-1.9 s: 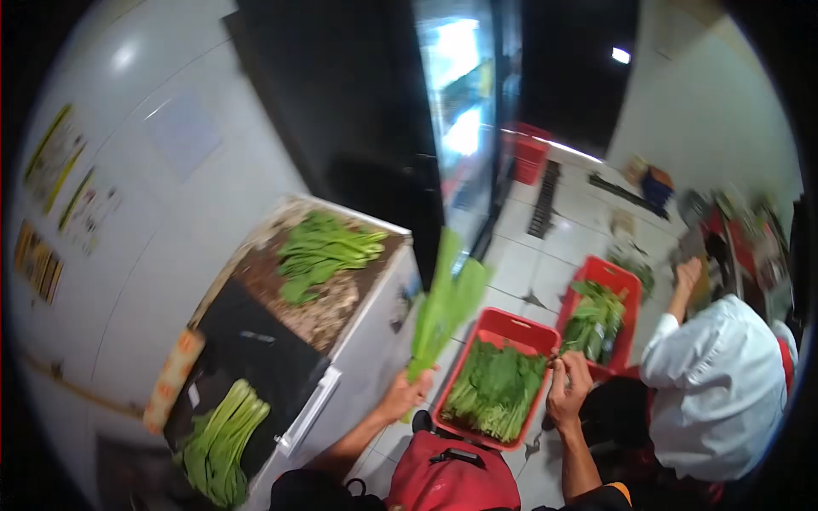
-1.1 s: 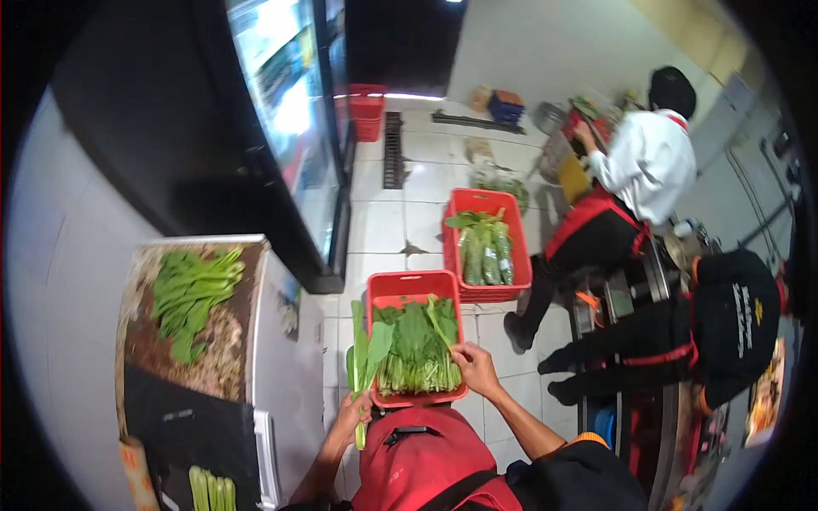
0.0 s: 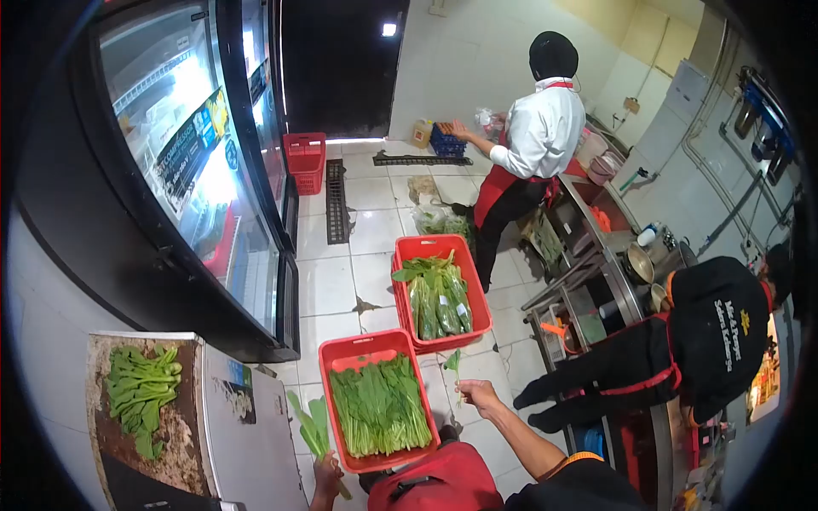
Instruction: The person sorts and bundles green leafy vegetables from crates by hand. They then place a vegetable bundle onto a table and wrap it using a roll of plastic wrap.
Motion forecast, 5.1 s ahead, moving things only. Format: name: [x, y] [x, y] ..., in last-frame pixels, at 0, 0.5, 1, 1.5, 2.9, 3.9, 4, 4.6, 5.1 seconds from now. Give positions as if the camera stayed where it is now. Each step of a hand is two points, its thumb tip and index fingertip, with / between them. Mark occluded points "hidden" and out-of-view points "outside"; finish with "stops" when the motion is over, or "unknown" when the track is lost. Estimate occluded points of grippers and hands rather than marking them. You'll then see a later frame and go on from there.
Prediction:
bunch of leafy greens: [316, 434] [337, 407] [361, 376] [325, 411] [355, 417] [366, 422] [373, 419] [391, 410] [386, 402]

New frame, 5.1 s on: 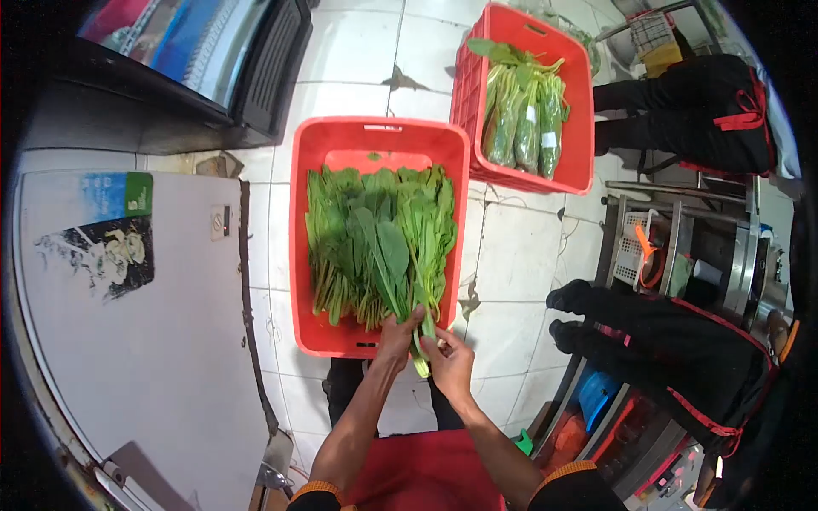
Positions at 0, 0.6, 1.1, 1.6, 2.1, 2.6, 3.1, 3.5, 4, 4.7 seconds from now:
bunch of leafy greens: [391, 266] [358, 319] [222, 416] [131, 490] [150, 506] hidden hidden hidden hidden hidden
leafy green stalk: [423, 275] [480, 318] [458, 295] [464, 409] outside [515, 470] [410, 482] hidden hidden hidden
short leafy green stalk: hidden hidden hidden [415, 276] [433, 288] [425, 278] [412, 287] [426, 276] stops
single long-stemmed green leaf: hidden [409, 353] [258, 500] hidden hidden hidden hidden hidden hidden hidden
left hand: [421, 308]/[424, 308] [388, 372]/[397, 378] [264, 470]/[286, 474] outside outside unknown
right hand: [428, 341]/[435, 328] [523, 362]/[526, 345] [549, 334]/[553, 313] outside unknown

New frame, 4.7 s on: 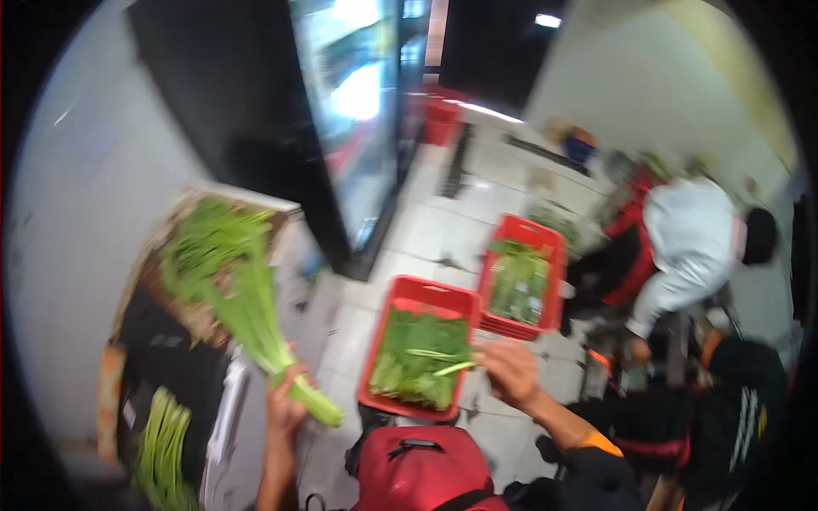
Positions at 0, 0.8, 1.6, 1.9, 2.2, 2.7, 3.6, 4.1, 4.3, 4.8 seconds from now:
bunch of leafy greens: [258, 326] [103, 447] [270, 322] [366, 343] [377, 351] [380, 328] [167, 469] [128, 477] [124, 473] [119, 456]
short leafy green stalk: [447, 356] [447, 356] [447, 356] [449, 353] [443, 354] [415, 334] hidden hidden hidden hidden
left hand: [285, 367]/[287, 346] [160, 463]/[156, 451] [292, 371]/[298, 362] [375, 383]/[383, 374] [389, 372]/[397, 370] [398, 344]/[415, 341] [236, 455]/[233, 438] [132, 448]/[133, 433] [129, 451]/[131, 437] [140, 476]/[142, 467]
right hand: [486, 371]/[478, 355] [163, 288]/[163, 280] [388, 381]/[385, 370] [439, 362]/[436, 350] [451, 358]/[446, 351] [428, 379]/[401, 366] [285, 488]/[283, 461] [135, 406]/[141, 407] [146, 404]/[150, 405] [151, 403]/[153, 399]

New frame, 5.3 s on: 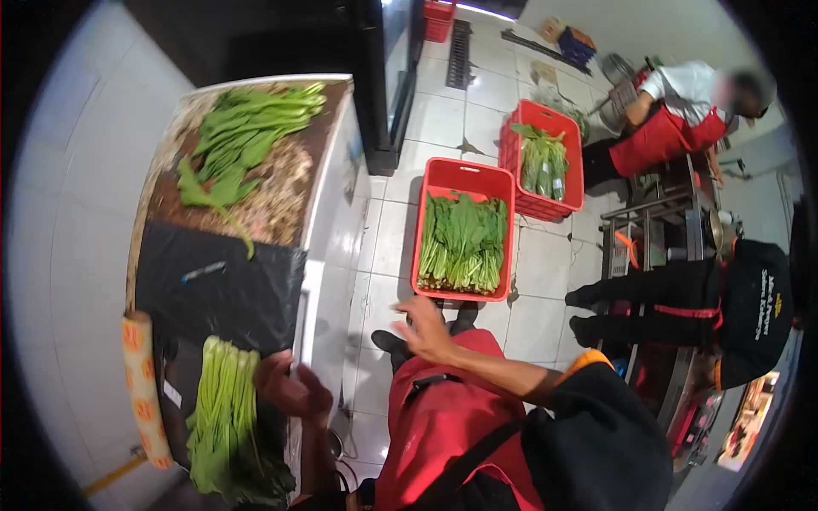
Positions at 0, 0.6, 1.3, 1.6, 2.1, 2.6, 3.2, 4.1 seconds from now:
large bunch of leafy greens: hidden [446, 229] [440, 234] [444, 231] [451, 218] [457, 208] [459, 209] [462, 202]
left hand: [301, 361]/[286, 358] [446, 265]/[439, 260] [432, 253]/[425, 260] [440, 252]/[428, 260] [450, 244]/[449, 247] [457, 236]/[455, 240] [447, 237]/[445, 239] [461, 235]/[464, 237]
right hand: [395, 325]/[397, 308] [495, 271]/[496, 272] [434, 278]/[440, 275] [440, 270]/[441, 273] [462, 250]/[455, 250] [461, 236]/[456, 238] [475, 242]/[480, 239] [469, 236]/[472, 233]

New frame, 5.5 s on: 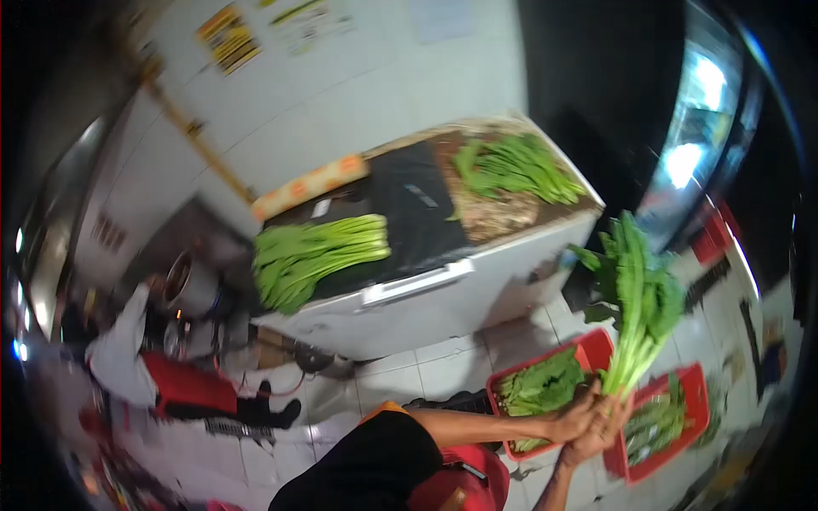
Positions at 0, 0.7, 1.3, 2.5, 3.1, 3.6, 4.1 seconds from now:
large bunch of leafy greens: [635, 313] [202, 312] [253, 210] [302, 240] [302, 240] [308, 238] [305, 246]
clear sheet of plastic wrap: hidden hidden hidden hidden hidden [348, 265] [346, 289]
left hand: [604, 412]/[611, 382] [213, 311]/[221, 295] [257, 205]/[269, 188] [352, 246]/[349, 214] [342, 251]/[351, 214] stops
right hand: [598, 408]/[616, 391] [247, 364]/[256, 326] [292, 212]/[288, 184] [351, 215]/[365, 200] [353, 200]/[361, 199] [376, 250]/[378, 256] [364, 293]/[380, 288]

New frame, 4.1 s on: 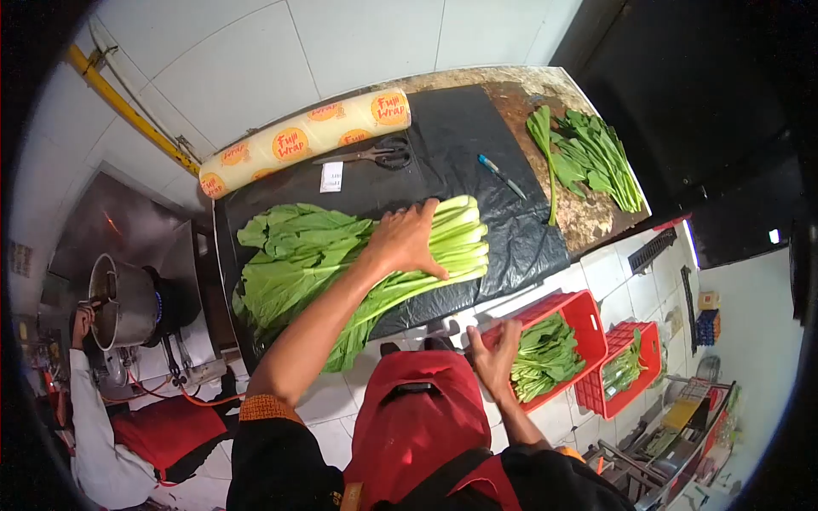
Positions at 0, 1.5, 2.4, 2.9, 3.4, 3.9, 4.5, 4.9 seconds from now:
large bunch of leafy greens: [358, 262] [338, 236] [335, 235] [317, 226] [317, 217] stops
clear sheet of plastic wrap: [435, 319] [375, 241] [365, 239] [352, 238] [333, 237] [302, 240] [293, 250] [267, 225]
left hand: [442, 274]/[431, 202] [417, 170]/[423, 194] [373, 183]/[377, 186] [349, 290]/[312, 296] [263, 301]/[259, 295] [212, 276]/[207, 283] [200, 266]/[206, 274] [163, 185]/[165, 194]
right hand: [472, 327]/[494, 319] [432, 162]/[425, 170] [412, 248]/[382, 177] [418, 233]/[381, 190] stops

